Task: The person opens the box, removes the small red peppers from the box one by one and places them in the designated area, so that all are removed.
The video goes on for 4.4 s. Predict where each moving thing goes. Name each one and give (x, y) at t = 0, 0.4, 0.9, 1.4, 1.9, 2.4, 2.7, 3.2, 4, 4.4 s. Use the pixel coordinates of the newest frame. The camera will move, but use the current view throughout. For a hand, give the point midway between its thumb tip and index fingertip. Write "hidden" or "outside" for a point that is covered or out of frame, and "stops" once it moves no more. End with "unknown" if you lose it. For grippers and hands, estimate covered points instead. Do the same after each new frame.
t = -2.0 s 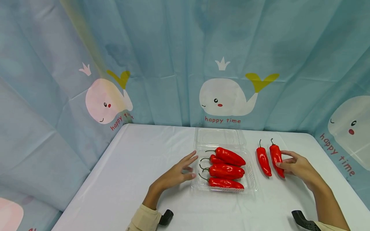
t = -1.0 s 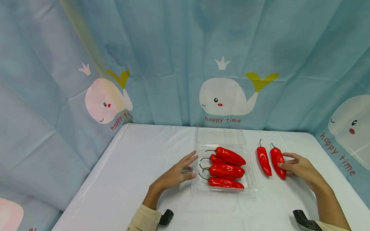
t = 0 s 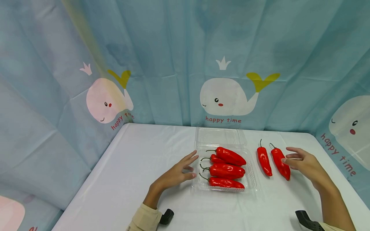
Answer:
right hand: (285, 154) (280, 151) (269, 150) (259, 149) (247, 151) (237, 159) (232, 162) (228, 166) (224, 171) (223, 172)

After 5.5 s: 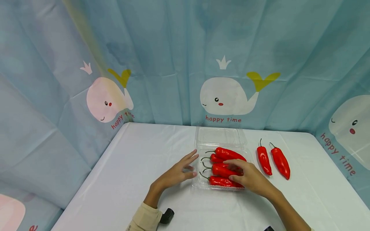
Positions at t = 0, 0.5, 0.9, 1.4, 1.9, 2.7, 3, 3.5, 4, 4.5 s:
red pepper: (228, 171) (228, 172) (229, 172) (232, 168) (241, 162) (266, 150) (275, 148) (286, 149) (292, 152) (294, 159)
right hand: (224, 172) (224, 173) (225, 173) (229, 167) (237, 159) (266, 146) (274, 144) (285, 144) (292, 146) (295, 153)

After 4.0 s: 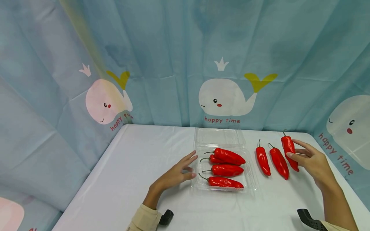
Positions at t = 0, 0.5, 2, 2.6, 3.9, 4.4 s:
red pepper: (290, 152) (292, 159) (294, 162) stops
right hand: (290, 146) (294, 153) (296, 158) (300, 157) (289, 143) (272, 145)

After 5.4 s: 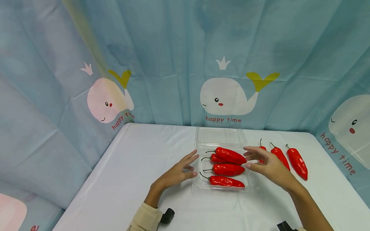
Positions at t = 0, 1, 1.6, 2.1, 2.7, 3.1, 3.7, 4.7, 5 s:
red pepper: (226, 182) (226, 182) (226, 182) (225, 181) (226, 181) (226, 181) (227, 179) (242, 163) (252, 157)
right hand: (242, 158) (228, 169) (223, 173) (221, 178) (220, 178) (221, 178) (224, 175) (241, 160) (254, 153)

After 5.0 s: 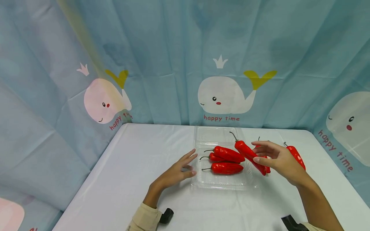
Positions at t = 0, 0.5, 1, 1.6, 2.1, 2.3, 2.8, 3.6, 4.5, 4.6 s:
red pepper: (250, 156) (270, 146) (290, 144) (306, 148) (310, 153) (310, 155) (309, 159) (307, 160) stops
right hand: (252, 151) (274, 143) (294, 141) (309, 142) (318, 147) (318, 150) (317, 155) (314, 157) (309, 142) (306, 141)

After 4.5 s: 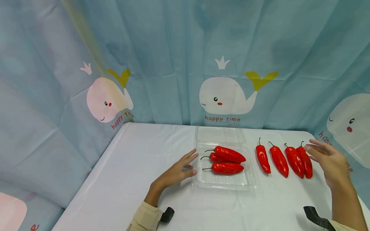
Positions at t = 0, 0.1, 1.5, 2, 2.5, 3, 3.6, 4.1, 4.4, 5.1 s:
red pepper: (227, 168) (227, 168) (227, 168) (227, 168) (226, 172) (226, 174) (226, 176) (226, 174) (228, 171) (235, 164)
right hand: (309, 143) (307, 142) (237, 158) (227, 165) (223, 166) (220, 170) (218, 173) (219, 172) (221, 168) (232, 157)

